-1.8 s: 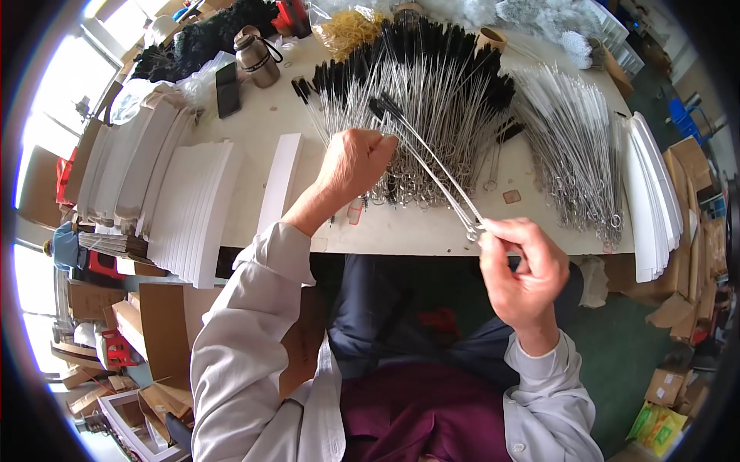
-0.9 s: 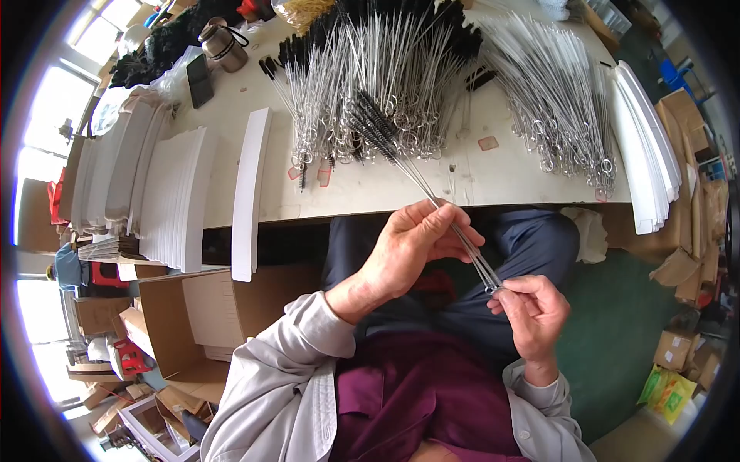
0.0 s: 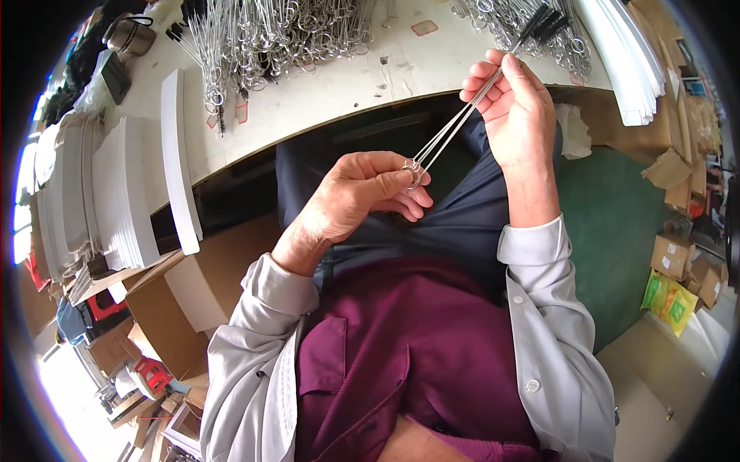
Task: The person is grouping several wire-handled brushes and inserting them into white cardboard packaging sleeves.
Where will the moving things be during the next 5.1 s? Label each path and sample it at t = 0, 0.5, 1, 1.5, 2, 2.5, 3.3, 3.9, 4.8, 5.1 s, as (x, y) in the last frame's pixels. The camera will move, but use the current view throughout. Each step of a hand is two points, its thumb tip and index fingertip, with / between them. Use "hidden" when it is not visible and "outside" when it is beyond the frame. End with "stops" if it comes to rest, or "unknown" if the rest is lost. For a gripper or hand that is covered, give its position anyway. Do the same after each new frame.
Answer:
bunch of black-bristled wire brushes: (478, 98) (478, 89) (470, 85) (480, 87) (502, 86) (535, 86) (534, 67) (487, 7) outside (507, 13)
left hand: (411, 169)/(425, 180) (398, 157)/(411, 162) (397, 160)/(407, 162) (416, 171)/(418, 175) (440, 177)/(448, 181) (464, 166)/(460, 185) (463, 8)/(461, 4) outside unknown
right hand: (512, 58)/(488, 54) (510, 51)/(489, 52) (465, 73)/(455, 69) (490, 59)/(476, 63) (526, 66)/(496, 59) (554, 71)/(531, 61) (539, 58)/(518, 57) outside outside outside/(484, 2)

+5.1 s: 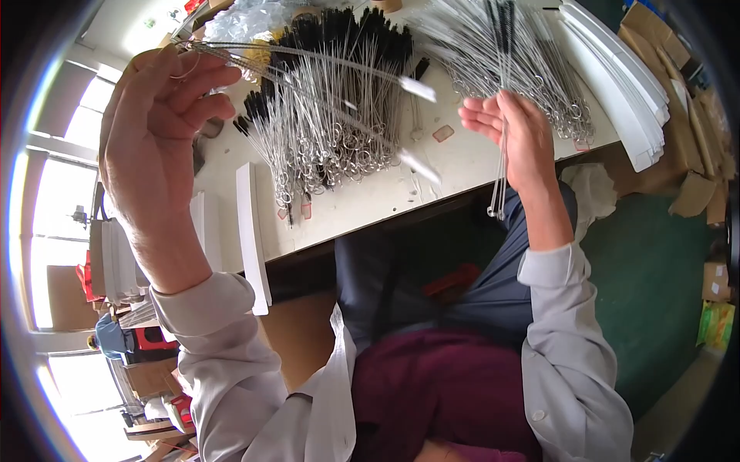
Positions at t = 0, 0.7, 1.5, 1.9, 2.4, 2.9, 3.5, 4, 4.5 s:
bunch of black-bristled wire brushes: (504, 110) (363, 147) (392, 228) (400, 224) (394, 239) (373, 282) (365, 278) (350, 259) hidden
bunch of white-bristled wire brushes: (318, 83) (353, 191) (385, 231) (401, 226) (395, 240) (375, 284) (371, 280) (366, 266) hidden
long white cardboard sleeve: (250, 239) (250, 239) (250, 239) (250, 239) (255, 213) (240, 239) (253, 237) (263, 243) (304, 239)
left hand: (162, 64)/(194, 55) (219, 113)/(251, 115) (304, 182)/(301, 184) (308, 226)/(295, 213) (267, 258)/(255, 254) (250, 228)/(262, 216) (274, 230)/(291, 214) (277, 230)/(295, 221) (346, 238)/(367, 232)
right hand: (503, 89)/(484, 104) (368, 145)/(359, 172) (398, 232)/(395, 249) (404, 231)/(400, 240) (397, 246)/(396, 249) (382, 289)/(389, 298) (388, 286)/(396, 303) (396, 284)/(410, 277) (374, 260)/(391, 253)

